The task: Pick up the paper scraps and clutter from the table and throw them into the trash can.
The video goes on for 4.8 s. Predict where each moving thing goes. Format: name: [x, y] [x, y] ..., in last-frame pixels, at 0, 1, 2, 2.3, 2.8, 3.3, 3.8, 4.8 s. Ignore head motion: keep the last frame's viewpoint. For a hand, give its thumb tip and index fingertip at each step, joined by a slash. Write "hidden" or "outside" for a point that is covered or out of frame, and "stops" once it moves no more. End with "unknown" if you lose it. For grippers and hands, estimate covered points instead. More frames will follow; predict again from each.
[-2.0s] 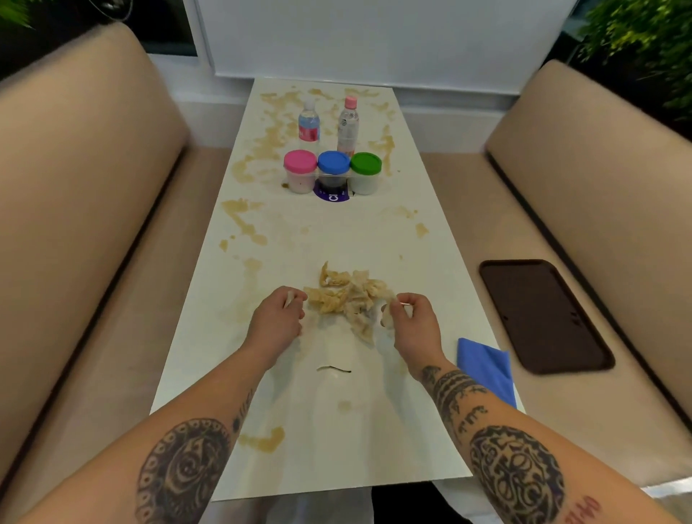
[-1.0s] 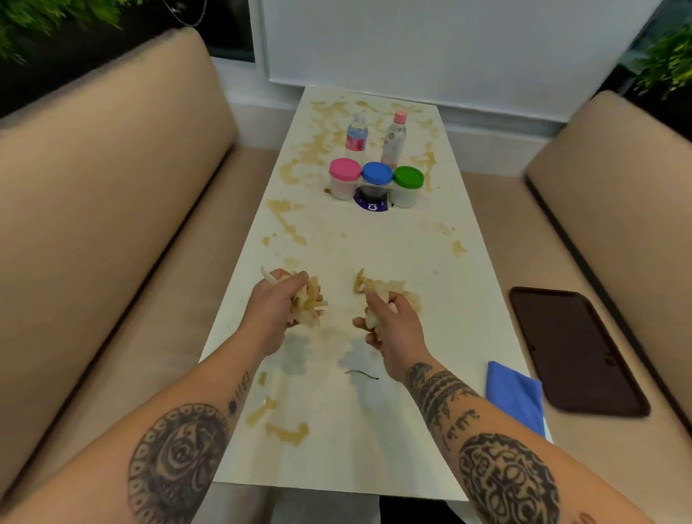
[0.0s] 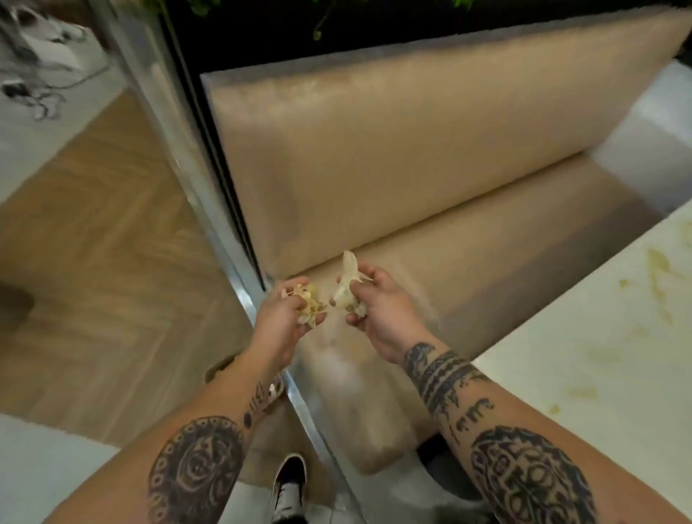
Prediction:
yellow-stained paper scraps: [307, 303] [230, 385] hidden hidden hidden hidden hidden hidden
pale crumpled paper scrap: [346, 283] [252, 372] hidden hidden hidden hidden hidden hidden
left hand: [302, 306]/[308, 285] [233, 381]/[225, 378] [230, 392]/[235, 368] [285, 308]/[294, 287] [651, 377]/[684, 389] outside outside outside
right hand: [352, 285]/[349, 268] [248, 377]/[254, 362] [261, 383]/[251, 369] [319, 332]/[313, 310] outside outside outside outside

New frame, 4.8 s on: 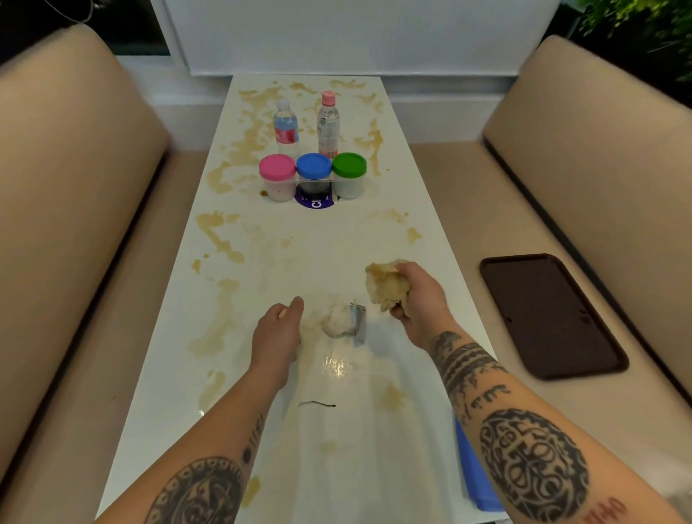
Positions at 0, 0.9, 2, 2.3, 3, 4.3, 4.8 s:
stained crumpled paper wad: [387, 285] [371, 323] [70, 469] outside outside hidden hidden
left hand: [299, 301]/[297, 324] [316, 402]/[317, 401] outside outside outside outside [122, 389]/[134, 380]
right hand: [393, 267]/[383, 273] [350, 337]/[364, 332] [3, 490]/[10, 505] outside outside outside [191, 370]/[176, 367]

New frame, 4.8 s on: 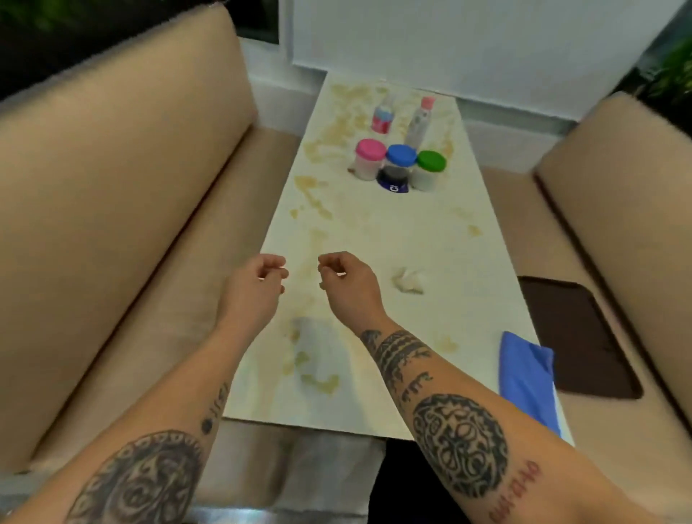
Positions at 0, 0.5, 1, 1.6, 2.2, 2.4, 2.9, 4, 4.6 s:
left hand: [271, 270]/[285, 263] [386, 272]/[393, 271] [403, 272]/[411, 273] [367, 262]/[377, 272] [355, 271]/[361, 270] [305, 282]/[319, 285] [29, 468]/[46, 461] [99, 360]/[110, 349] [409, 288]/[403, 269]
right hand: [325, 268]/[315, 263] [417, 285]/[411, 277] [406, 287]/[400, 282] [409, 263]/[407, 268] [368, 280]/[359, 290] [331, 305]/[317, 302] [117, 434]/[97, 443] [175, 364]/[164, 362] [434, 295]/[447, 277]

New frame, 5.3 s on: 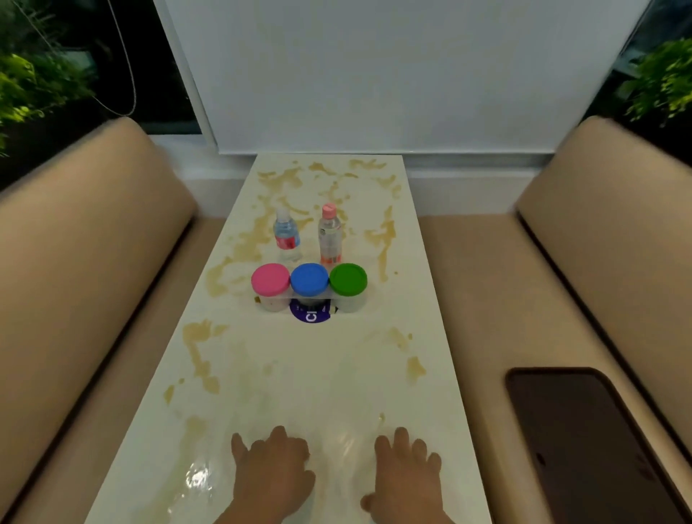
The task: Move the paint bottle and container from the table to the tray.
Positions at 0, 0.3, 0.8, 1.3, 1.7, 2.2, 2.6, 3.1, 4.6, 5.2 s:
three-jar container set with colored lids: [309, 285] [309, 285] [310, 283] [358, 293] [539, 338] [630, 469] [631, 500] [640, 498] hidden [628, 496]
clear bottle with pink cap: [330, 234] [330, 234] [330, 234] [330, 234] hidden hidden hidden hidden [315, 248] [313, 297]
left hand: [309, 465]/[303, 450] [264, 310]/[268, 318] [265, 275]/[257, 273] [305, 289]/[296, 282] [482, 330]/[472, 323] [573, 471]/[571, 459] [574, 505]/[576, 491] [581, 492]/[564, 481] [282, 297]/[283, 290] [323, 319]/[317, 303]
right hand: [365, 497]/[379, 448] [361, 331]/[366, 343] [355, 278]/[363, 280] [415, 284]/[421, 288] [606, 338]/[605, 342] outside/[689, 476] outside/[687, 510] outside [313, 224]/[325, 221] [300, 291]/[313, 283]

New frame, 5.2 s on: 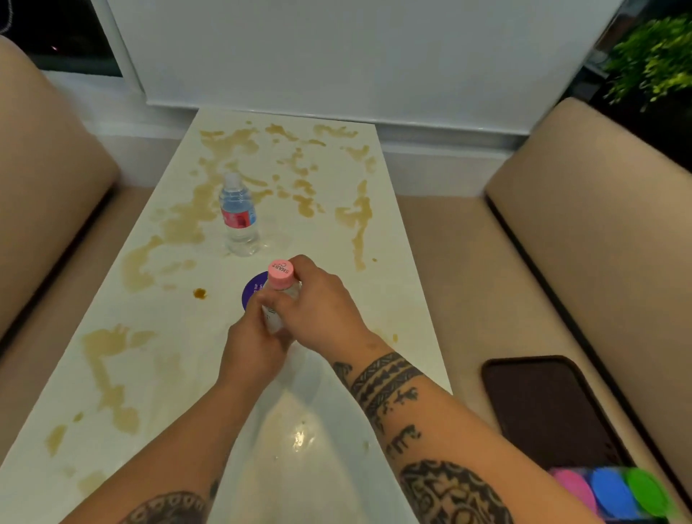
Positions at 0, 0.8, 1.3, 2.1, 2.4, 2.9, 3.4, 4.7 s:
clear bottle with pink cap: [279, 298] [604, 361] [634, 437] [634, 447] stops
water bottle with red and blue label: [239, 214] [239, 214] [239, 214] [239, 214] [239, 214] [239, 214] [238, 213] [499, 303]
left hand: [290, 323]/[282, 302] [602, 379]/[603, 358] [625, 446]/[613, 416] [608, 415]/[595, 392] [505, 347]/[502, 328] [294, 293]/[299, 275] [211, 302]/[219, 293] [522, 320]/[502, 290]
right hand: [259, 289]/[278, 276] [606, 359]/[607, 341] [637, 440]/[635, 421] [639, 416]/[639, 399] [558, 345]/[558, 328] [335, 267]/[332, 248] [221, 190]/[242, 172] [526, 288]/[525, 276]

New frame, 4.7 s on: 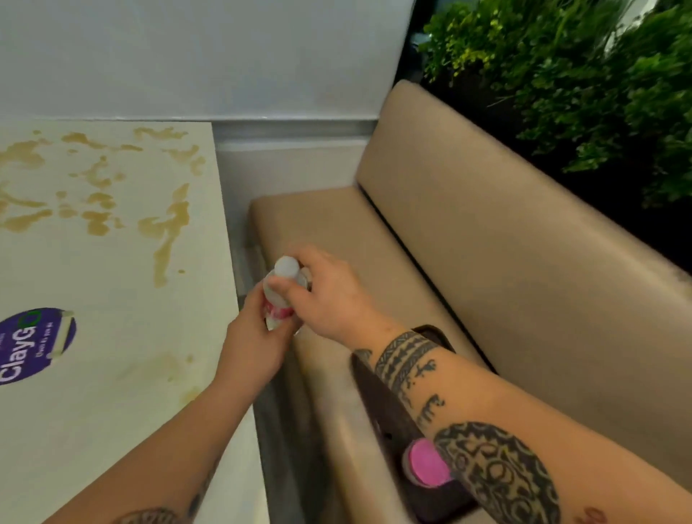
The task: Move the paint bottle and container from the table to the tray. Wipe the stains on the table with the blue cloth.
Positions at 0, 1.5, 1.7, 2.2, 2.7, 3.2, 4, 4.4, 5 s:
water bottle with red and blue label: [281, 296] [427, 416] [427, 416] [427, 416] [427, 416] hidden hidden hidden hidden
left hand: [299, 310]/[281, 282] [417, 425]/[403, 392] [411, 419]/[400, 391] outside/[218, 522] outside unknown
right hand: [273, 276]/[284, 263] [446, 417]/[444, 385] [447, 422]/[443, 394] outside outside unknown

